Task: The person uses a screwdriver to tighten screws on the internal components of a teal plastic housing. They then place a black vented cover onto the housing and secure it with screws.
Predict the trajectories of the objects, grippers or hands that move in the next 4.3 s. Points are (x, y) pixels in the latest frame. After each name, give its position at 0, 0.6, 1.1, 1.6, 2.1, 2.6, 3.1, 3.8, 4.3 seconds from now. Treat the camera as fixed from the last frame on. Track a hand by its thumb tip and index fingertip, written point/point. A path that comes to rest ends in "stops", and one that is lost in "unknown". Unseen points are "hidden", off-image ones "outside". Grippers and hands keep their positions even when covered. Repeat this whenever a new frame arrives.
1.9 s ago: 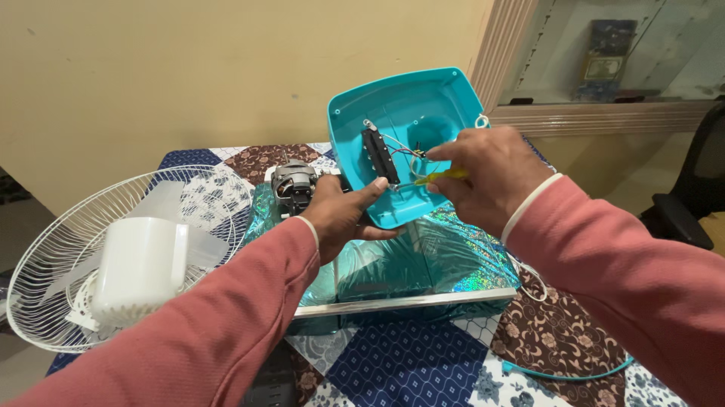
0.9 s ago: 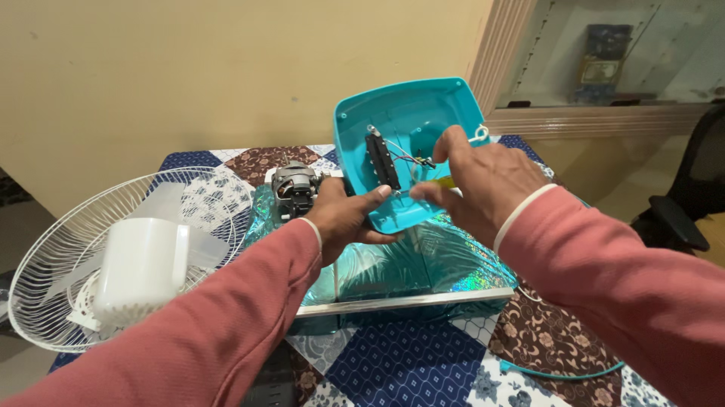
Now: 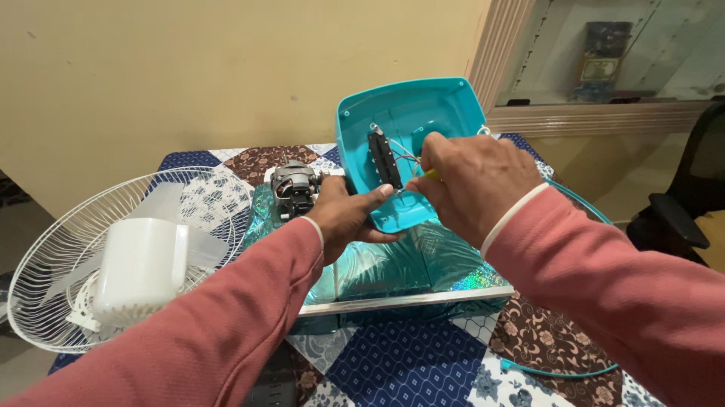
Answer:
yellow screwdriver: (432, 175) (438, 187) (435, 189) (435, 190) (434, 198) (434, 189) (443, 187) (441, 182) (423, 175)
left hand: (391, 187)/(386, 190) (394, 193)/(388, 198) (395, 189)/(390, 195) (394, 188)/(386, 189) (393, 192)/(387, 195) (393, 183)/(375, 182) (395, 183)/(381, 186) (394, 184)/(379, 183) (392, 171)/(391, 177)
right hand: (411, 182)/(441, 171) (429, 196)/(449, 170) (430, 160)/(472, 186) (421, 192)/(460, 190) (437, 205)/(452, 184) (440, 191)/(474, 199) (443, 193)/(460, 182) (445, 193)/(455, 179) (421, 173)/(461, 191)

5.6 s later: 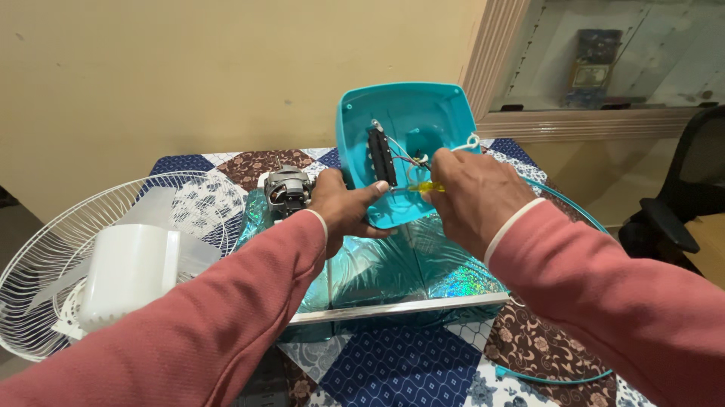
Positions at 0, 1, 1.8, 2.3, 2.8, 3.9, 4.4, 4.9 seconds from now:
teal plastic fan base housing: (407, 150) (413, 154) (413, 159) (412, 158) (415, 182) (419, 162) stops
yellow screwdriver: (427, 188) (427, 190) (422, 197) (415, 196) (419, 153) (425, 130) (418, 128) (424, 135)
left hand: (384, 184)/(362, 184) (390, 186)/(378, 185) (393, 194)/(381, 193) (390, 191)/(379, 190) (381, 189)/(373, 178) (389, 173)/(377, 153) stops
right hand: (427, 191)/(443, 179) (424, 199)/(450, 198) (425, 207)/(446, 202) (416, 197)/(442, 210) (428, 154)/(439, 152) (427, 131)/(440, 129) (423, 125)/(455, 147) (424, 123)/(446, 143)

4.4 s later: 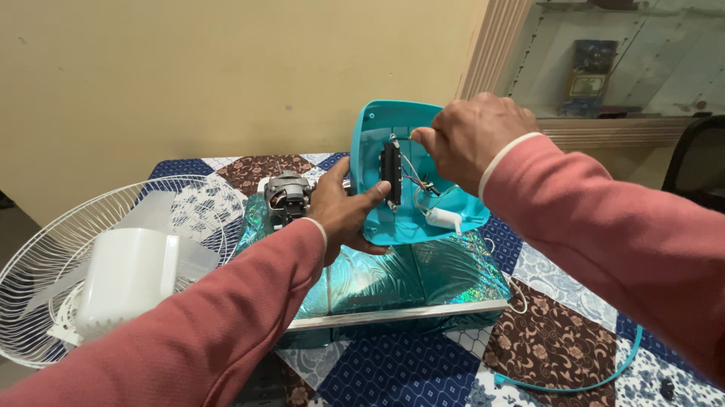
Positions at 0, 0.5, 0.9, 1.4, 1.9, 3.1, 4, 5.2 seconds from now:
teal plastic fan base housing: (418, 172) (416, 171) (417, 174) (414, 172) (417, 175) (418, 178) (405, 190) (409, 181)
yellow screwdriver: (415, 138) (421, 145) (417, 137) (409, 137) (412, 139) (423, 152) (473, 219) (435, 163)
white cylindrical capacitor: (443, 219) (443, 219) (443, 219) (443, 219) (443, 219) (443, 219) (437, 231) (415, 198)
left hand: (388, 185)/(374, 163) (386, 184)/(371, 162) (388, 188)/(374, 163) (385, 184)/(369, 162) (389, 187)/(371, 160) (394, 194)/(379, 169) (366, 211)/(357, 204) (374, 206)/(361, 204)
right hand: (420, 135)/(451, 157) (421, 132)/(443, 152) (423, 142)/(458, 141) (414, 132)/(455, 158) (413, 138)/(448, 136) (425, 139)/(433, 167) (437, 241)/(458, 228) (402, 171)/(445, 170)

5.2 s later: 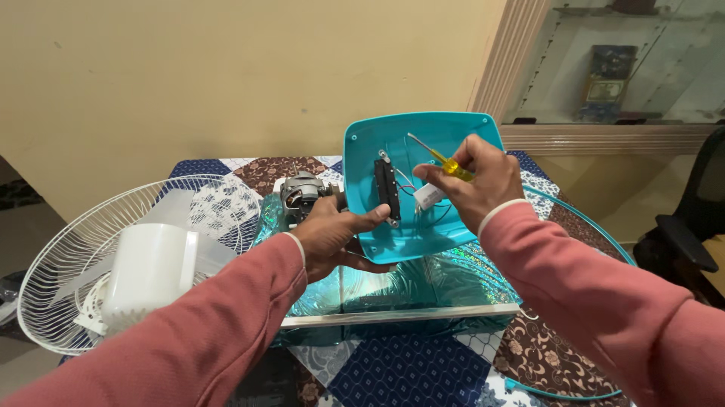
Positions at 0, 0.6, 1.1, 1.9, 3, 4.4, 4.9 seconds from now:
teal plastic fan base housing: (421, 183) (414, 171) (415, 164) (425, 170) (427, 173) (429, 199) (428, 195)
yellow screwdriver: (449, 165) (455, 171) (462, 191) (430, 176) (439, 169) stops
white cylindrical capacitor: (429, 194) (434, 188) (443, 186) (420, 178) (413, 164) (429, 184) (422, 193)
left hand: (386, 207)/(373, 206) (384, 196)/(388, 201) (382, 182)/(389, 188) (390, 195)/(391, 196) (390, 197)/(390, 199) (393, 199)/(382, 199) (396, 203)/(385, 197)
right hand: (415, 173)/(459, 173) (420, 185)/(434, 180) (447, 198)/(436, 174) (412, 194)/(434, 167) (414, 193)/(440, 173) (446, 168)/(441, 181) (422, 175)/(432, 171)

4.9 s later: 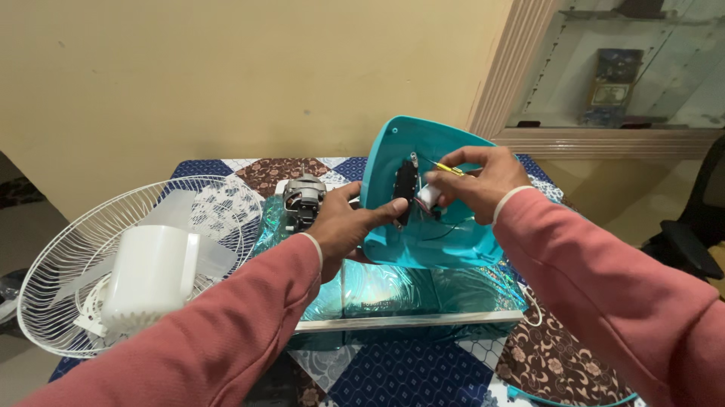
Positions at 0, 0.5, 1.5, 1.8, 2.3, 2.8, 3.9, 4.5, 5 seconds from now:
teal plastic fan base housing: (435, 196) (432, 188) (430, 186) (427, 192) (429, 214) (425, 244) stops
yellow screwdriver: (451, 171) (459, 148) (456, 151) (454, 159) (449, 195) (508, 279) (485, 290) (490, 299) (490, 299)
white cylindrical capacitor: (429, 194) (426, 169) (424, 171) (417, 179) (411, 244) stops
left hand: (404, 204)/(391, 198) (389, 194)/(382, 196) (386, 189)/(382, 186) (380, 196)/(377, 200) (389, 234)/(378, 221) (384, 263)/(374, 249) (337, 308)/(320, 295) (321, 345)/(314, 346) (187, 389)/(186, 387)
right hand: (429, 176)/(439, 172) (439, 166)/(433, 143) (441, 166)/(440, 146) (438, 173)/(435, 152) (441, 217)/(436, 188) (494, 289)/(497, 281) (483, 288)/(483, 263) (416, 339)/(409, 330) (271, 382)/(262, 369)

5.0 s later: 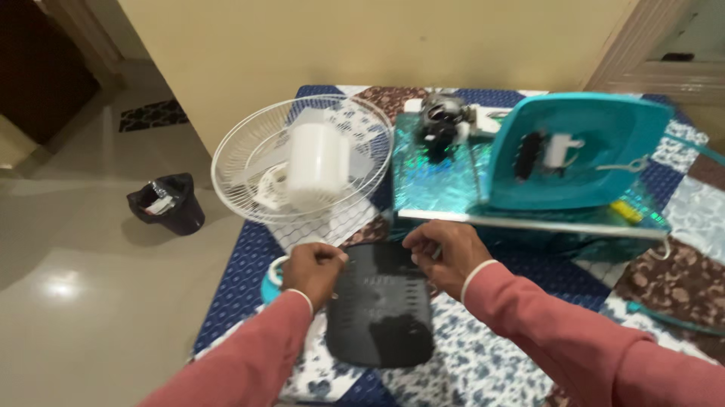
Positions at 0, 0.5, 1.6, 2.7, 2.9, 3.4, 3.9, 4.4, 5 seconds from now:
left hand: (343, 258)/(339, 259) (280, 284)/(273, 251) (260, 275)/(261, 263) (299, 295)/(304, 288) (292, 291)/(298, 286) (273, 282)/(277, 275) (267, 291)/(270, 279) (272, 292)/(276, 285) (270, 293)/(276, 280)
right hand: (417, 255)/(410, 245) (348, 297)/(344, 284) (332, 293)/(328, 277) (338, 312)/(333, 288) (340, 311)/(335, 289) (332, 306)/(327, 286) (318, 289)/(310, 281) (319, 294)/(311, 286) (317, 277)/(320, 274)

